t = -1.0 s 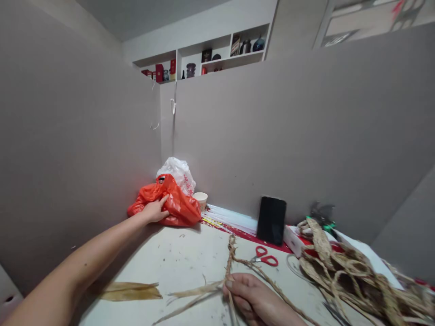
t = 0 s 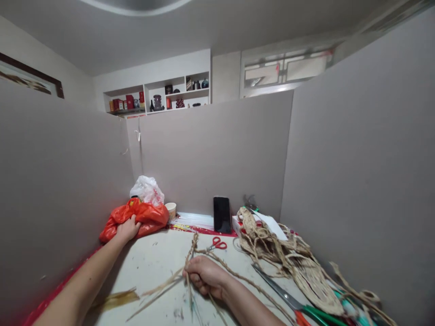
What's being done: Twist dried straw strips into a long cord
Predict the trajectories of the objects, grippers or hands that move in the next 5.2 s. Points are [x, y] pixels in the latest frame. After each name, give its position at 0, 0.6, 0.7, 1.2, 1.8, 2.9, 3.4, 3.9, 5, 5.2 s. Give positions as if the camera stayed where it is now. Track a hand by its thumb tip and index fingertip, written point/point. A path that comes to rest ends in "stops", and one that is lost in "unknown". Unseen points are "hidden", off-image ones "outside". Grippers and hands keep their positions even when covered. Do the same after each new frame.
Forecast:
wide dried straw strip: [117, 299] [109, 301] [104, 303] [150, 268] [160, 283] [154, 279] [170, 294] [173, 292] [158, 280] [159, 281]
left hand: [142, 221]/[137, 218] [119, 294]/[119, 290] [119, 288]/[119, 290] [147, 233]/[146, 235] [159, 278]/[163, 280] [172, 251]/[174, 246] [183, 262]/[179, 262] [180, 258]/[178, 258] [176, 257]/[173, 254] [178, 260]/[178, 254]
right hand: [188, 272]/[185, 275] [186, 271]/[187, 277] [186, 270]/[188, 277] [185, 269]/[188, 276] [186, 268]/[189, 277] [185, 265]/[189, 275] [184, 261]/[193, 272] stops

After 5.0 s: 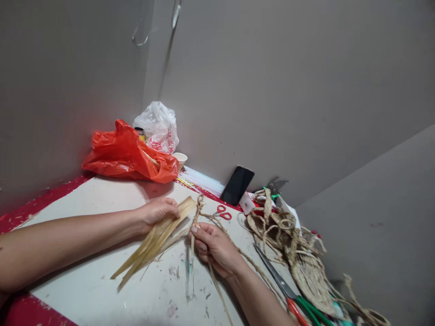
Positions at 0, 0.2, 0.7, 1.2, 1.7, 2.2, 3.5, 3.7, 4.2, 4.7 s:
wide dried straw strip: [156, 239] [158, 241] [158, 250] [158, 252] [175, 218] [101, 114] [129, 209] stops
narrow dried straw strip: hidden hidden hidden hidden hidden [159, 268] [163, 265] [166, 266] [170, 271] [170, 269]
left hand: [182, 217]/[178, 212] [186, 224]/[183, 213] [189, 231]/[184, 221] [190, 231]/[183, 219] [194, 197]/[181, 187] [128, 82]/[120, 77] [194, 230]/[187, 228] stops
right hand: [192, 226]/[197, 237] [191, 226]/[197, 237] [188, 226]/[196, 236] [187, 227]/[196, 236] [185, 232]/[194, 240] [188, 236]/[193, 240] [193, 227]/[202, 239] stops

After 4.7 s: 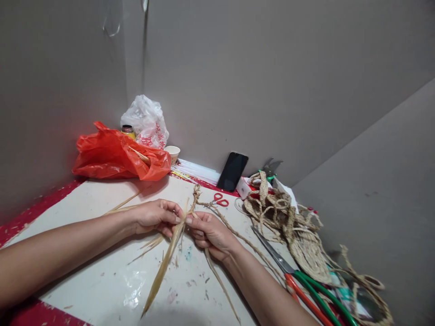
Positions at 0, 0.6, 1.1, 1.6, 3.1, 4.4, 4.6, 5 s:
narrow dried straw strip: [165, 261] [167, 260] [175, 250] [170, 270] [144, 247] [142, 242] [147, 244] [149, 241]
left hand: [185, 222]/[183, 219] [187, 225]/[181, 221] [192, 223]/[188, 220] [65, 76]/[86, 83] [191, 217]/[186, 217] [190, 218]/[183, 212] [190, 214]/[184, 210] [191, 212]/[188, 215]

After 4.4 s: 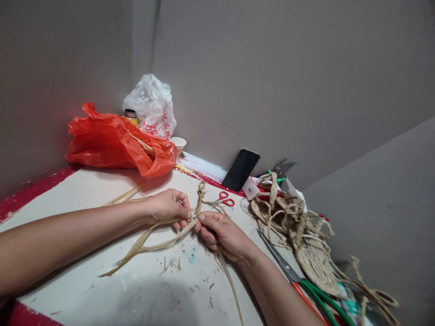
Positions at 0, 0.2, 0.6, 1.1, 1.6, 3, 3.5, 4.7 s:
left hand: [198, 218]/[189, 211] [198, 214]/[189, 209] [200, 213]/[194, 214] [196, 222]/[194, 217] [188, 218]/[190, 219] [194, 232]/[197, 218] [194, 215]/[198, 211] [200, 225]/[194, 228]
right hand: [198, 213]/[198, 229] [198, 214]/[198, 229] [198, 214]/[198, 230] [196, 214]/[196, 231] [190, 217]/[198, 236] [192, 213]/[204, 235] [197, 215]/[199, 225] [199, 225]/[205, 238]

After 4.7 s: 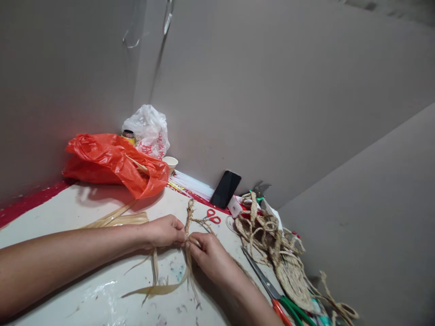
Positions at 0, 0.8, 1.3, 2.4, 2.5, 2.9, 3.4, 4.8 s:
left hand: [190, 241]/[184, 244] [184, 242]/[180, 246] [188, 247]/[177, 243] [182, 244]/[179, 251] [184, 247]/[181, 255] [185, 259]/[186, 257] [187, 237]/[184, 247] [181, 245]/[173, 252]
right hand: [188, 242]/[194, 255] [181, 244]/[177, 257] [153, 287]/[158, 308] [181, 240]/[182, 249] [182, 239]/[184, 251] [178, 241]/[183, 255] [183, 242]/[183, 250] [177, 248]/[171, 262]

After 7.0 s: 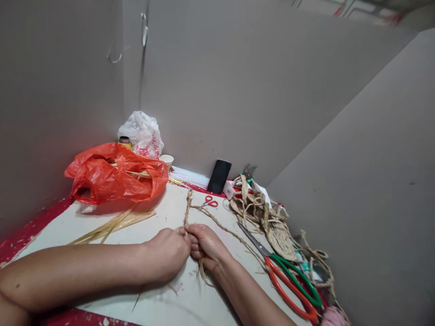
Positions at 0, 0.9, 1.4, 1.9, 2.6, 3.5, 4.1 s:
left hand: [184, 263]/[184, 263] [186, 227]/[185, 237] [189, 229]/[184, 236] [190, 229]/[183, 234] [197, 227]/[189, 237] [178, 272]/[187, 266] [190, 224]/[189, 236]
right hand: [184, 227]/[186, 235] [186, 229]/[187, 241] [193, 231]/[197, 242] [183, 236]/[184, 249] [187, 222]/[191, 239] [183, 228]/[186, 237] [188, 227]/[192, 234]

